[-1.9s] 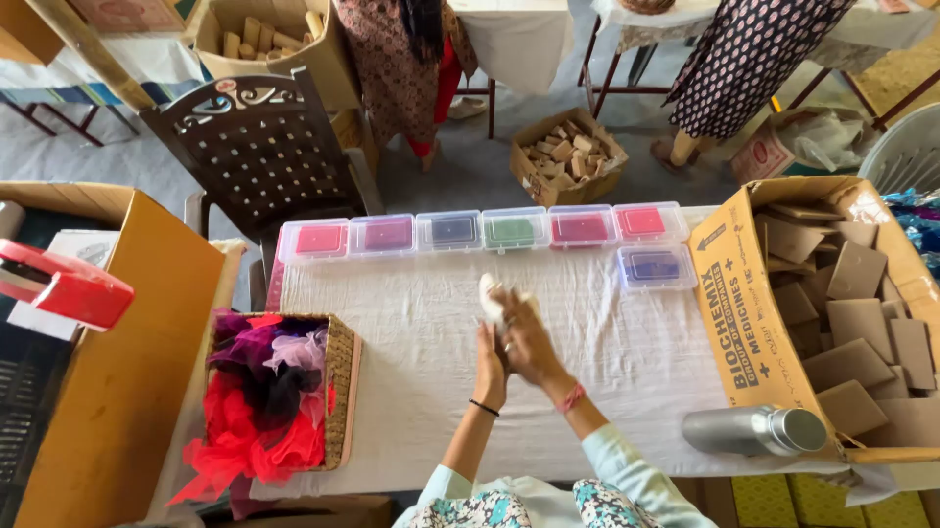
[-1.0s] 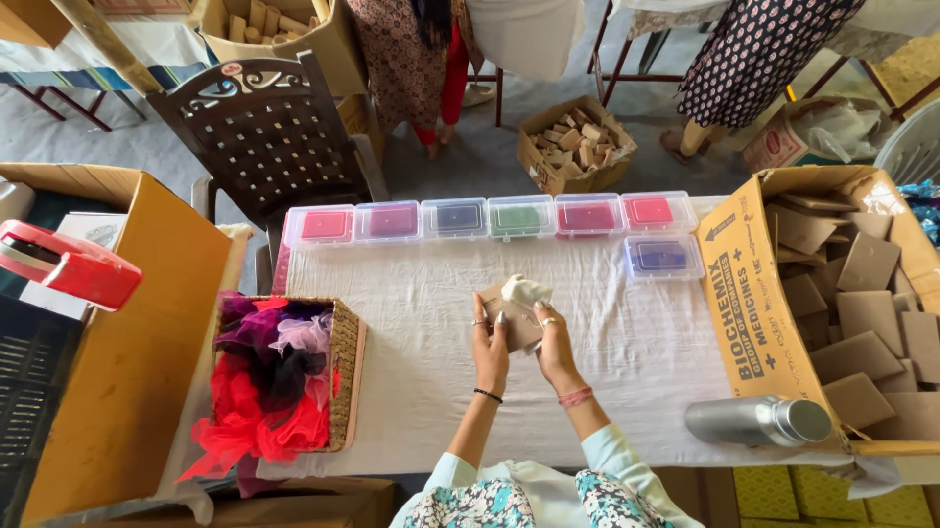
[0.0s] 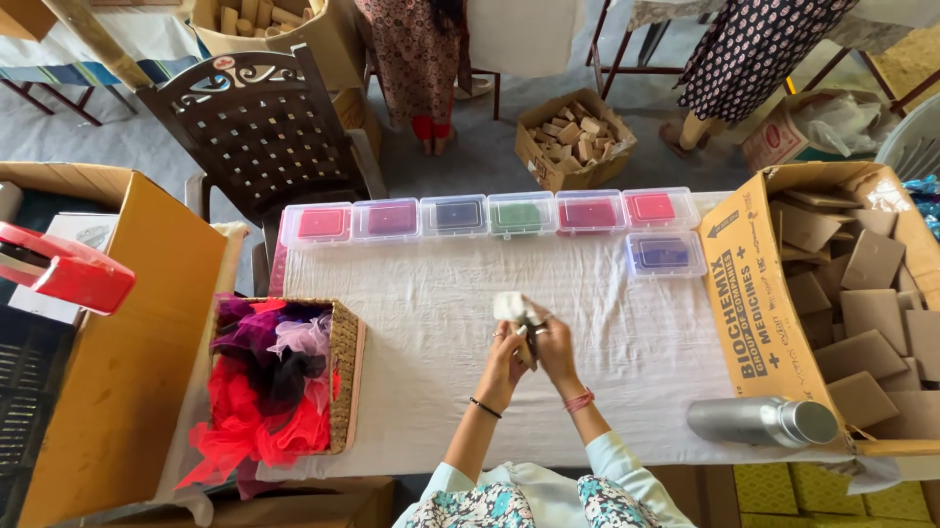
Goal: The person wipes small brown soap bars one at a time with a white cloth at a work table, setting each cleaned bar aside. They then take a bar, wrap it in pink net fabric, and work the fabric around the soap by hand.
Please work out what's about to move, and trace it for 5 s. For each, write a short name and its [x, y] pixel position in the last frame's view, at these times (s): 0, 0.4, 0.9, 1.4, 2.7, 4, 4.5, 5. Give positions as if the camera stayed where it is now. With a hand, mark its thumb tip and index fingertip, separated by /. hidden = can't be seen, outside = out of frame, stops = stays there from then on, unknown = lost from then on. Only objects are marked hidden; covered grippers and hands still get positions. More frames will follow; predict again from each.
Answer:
white wiping cloth: [511, 308] [512, 327] [491, 322] [499, 299] [498, 329] [513, 298] [506, 308] [496, 331]
brown soap bar: [523, 343] [495, 334] [484, 313] [504, 347] [485, 316] [508, 347] [510, 350] [510, 362]
left hand: [521, 336]/[518, 314] [480, 326]/[498, 318] [468, 321]/[498, 308] [488, 324]/[512, 314] [462, 321]/[497, 316] [489, 340]/[503, 333] [493, 344]/[495, 325] [493, 352]/[524, 344]
right hand: [534, 316]/[523, 300] [528, 344]/[517, 324] [496, 360]/[478, 330] [506, 329]/[495, 300] [501, 356]/[488, 338] [517, 322]/[522, 293] [521, 335]/[511, 326] [513, 347]/[503, 326]

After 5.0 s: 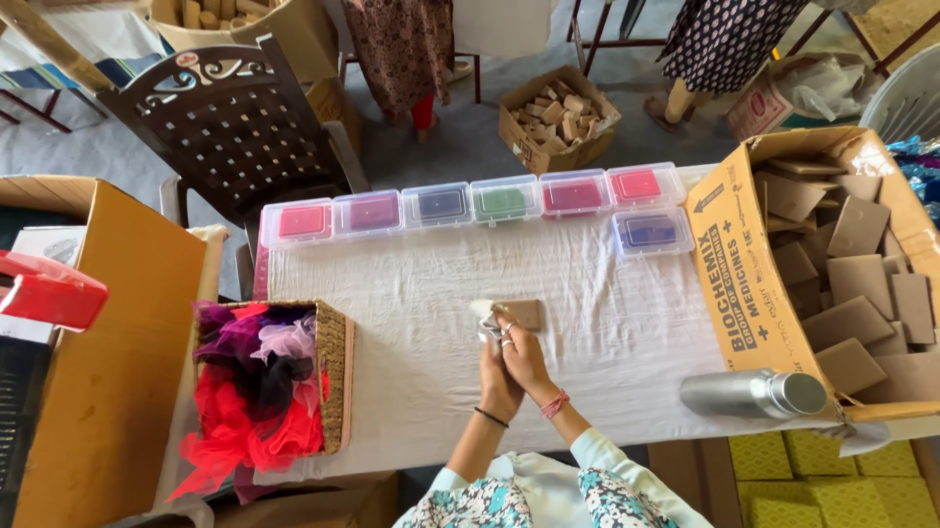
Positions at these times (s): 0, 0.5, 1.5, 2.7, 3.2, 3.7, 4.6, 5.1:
white wiping cloth: [486, 318] [486, 321] [493, 325] [508, 293] [515, 330] [504, 306] [479, 315] [482, 315]
brown soap bar: [503, 348] [504, 359] [515, 367] [506, 338] [483, 330] [503, 336] hidden hidden
left hand: [485, 339]/[516, 329] [485, 334]/[505, 324] [498, 349]/[518, 352] [498, 343]/[505, 349] [469, 338]/[461, 320] [495, 339]/[507, 327] [486, 340]/[508, 328] [479, 334]/[497, 323]
right hand: [504, 334]/[492, 313] [511, 354]/[494, 319] [497, 317]/[493, 295] [523, 312]/[517, 298] [530, 332]/[520, 328] [512, 327]/[515, 299] [493, 336]/[486, 307] [492, 335]/[490, 299]

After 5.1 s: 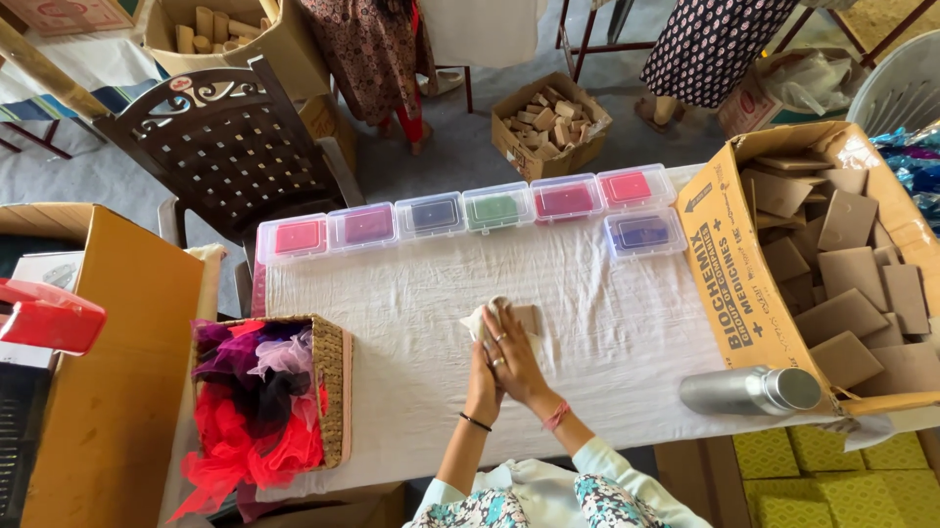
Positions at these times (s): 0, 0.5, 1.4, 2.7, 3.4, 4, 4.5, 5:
white wiping cloth: [477, 321] [521, 317] [473, 348] [476, 325] [517, 339] [520, 329] [505, 351] [509, 325]
brown soap bar: hidden [517, 362] [469, 334] [497, 379] [525, 380] [527, 375] [486, 345] [489, 351]
left hand: [477, 341]/[495, 330] [509, 350]/[515, 359] [460, 349]/[469, 339] [481, 345]/[501, 340] [509, 352]/[515, 381] [504, 351]/[516, 369] [469, 338]/[455, 325] [468, 341]/[491, 327]
right hand: [488, 341]/[486, 306] [523, 310]/[514, 320] [486, 375]/[476, 345] [493, 349]/[487, 316] [536, 312]/[523, 336] [548, 315]/[541, 333] [514, 361]/[507, 342] [523, 363]/[507, 324]

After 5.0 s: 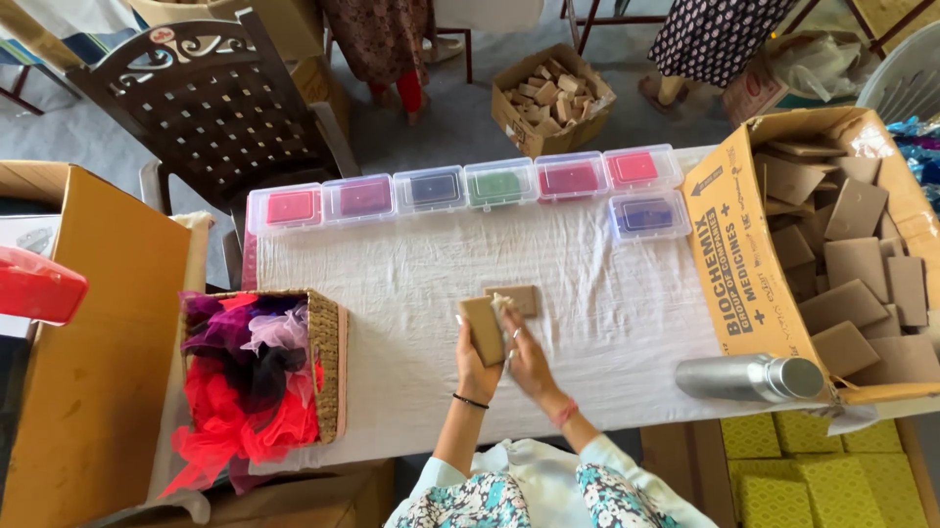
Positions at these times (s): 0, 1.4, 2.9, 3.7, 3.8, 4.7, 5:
white wiping cloth: [502, 307] [551, 313] [566, 342] [547, 336] [533, 322] [466, 304] [476, 302]
brown soap bar: [482, 331] [438, 327] [406, 322] stops
brown soap bar: [515, 301] [515, 301] [515, 301] [492, 295] [489, 308] [480, 291] [478, 292]
left hand: [460, 321]/[483, 307] [407, 321]/[442, 310] [442, 329]/[407, 307] [495, 316]/[478, 299] [482, 320]/[482, 310] [466, 311]/[490, 307] [465, 314]/[487, 305]
right hand: [516, 345]/[500, 306] [586, 298]/[548, 291] [603, 326]/[565, 325] [557, 345]/[550, 338] [534, 341]/[527, 331] [483, 341]/[470, 321] [493, 321]/[484, 304]

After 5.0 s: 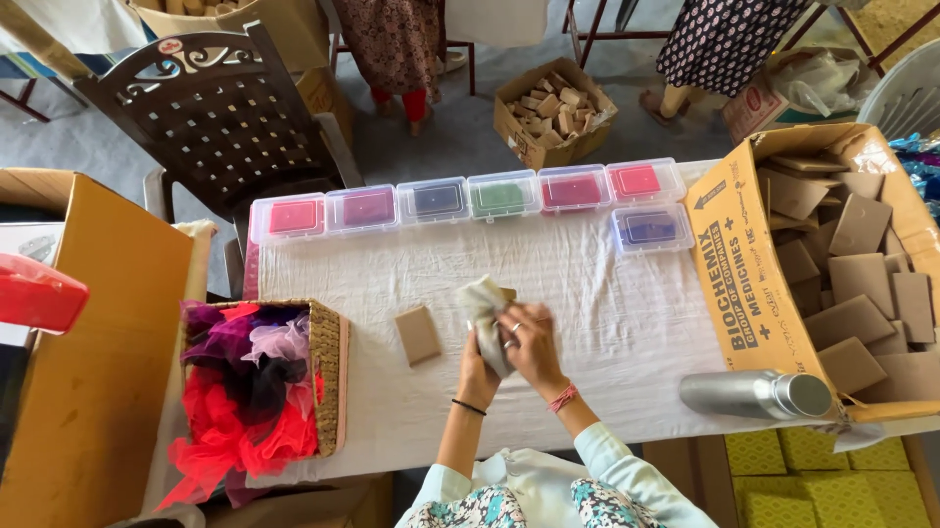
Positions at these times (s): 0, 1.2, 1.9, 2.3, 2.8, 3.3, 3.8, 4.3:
white wiping cloth: [485, 314] [492, 324] [490, 322] [480, 320] [481, 332] [499, 319] [516, 310] [476, 340]
brown soap bar: [488, 305] [482, 311] [490, 305] [481, 302] [497, 330] [513, 359] [495, 340] hidden
left hand: [473, 327]/[495, 318] [468, 331]/[488, 321] [470, 333]/[494, 327] [464, 330]/[490, 320] [480, 325]/[490, 321] [500, 341]/[519, 350] [464, 334]/[500, 337] [460, 336]/[490, 329]
right hand: [501, 333]/[492, 316] [504, 332]/[503, 310] [495, 344]/[478, 333] [491, 359]/[464, 325] [495, 325]/[483, 294] [512, 295]/[505, 299] [524, 307]/[524, 313] [489, 347]/[473, 321]

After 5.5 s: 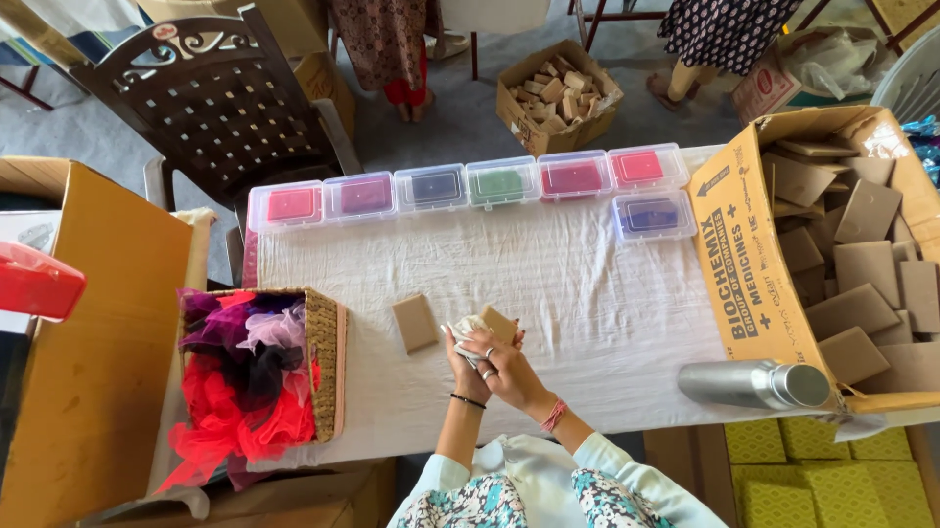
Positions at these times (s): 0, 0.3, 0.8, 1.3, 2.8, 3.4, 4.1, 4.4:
white wiping cloth: [468, 334] [487, 313] [499, 298] [507, 317] [529, 316] [529, 315] [540, 303] [505, 345]
brown soap bar: [496, 329] [490, 350] [487, 339] [509, 361] [503, 344] [486, 327] [516, 333] [486, 323]
left hand: [444, 326]/[500, 316] [449, 324]/[498, 317] [463, 326]/[492, 316] [508, 350]/[510, 324] [495, 339]/[486, 327] [475, 327]/[472, 319] [511, 347]/[510, 328] [474, 330]/[480, 326]
right hand: [484, 361]/[467, 346] [506, 325]/[488, 308] [516, 312]/[501, 291] [512, 320]/[501, 307] [544, 316]/[524, 311] [537, 316]/[526, 321] [541, 309]/[542, 292] [512, 350]/[507, 328]

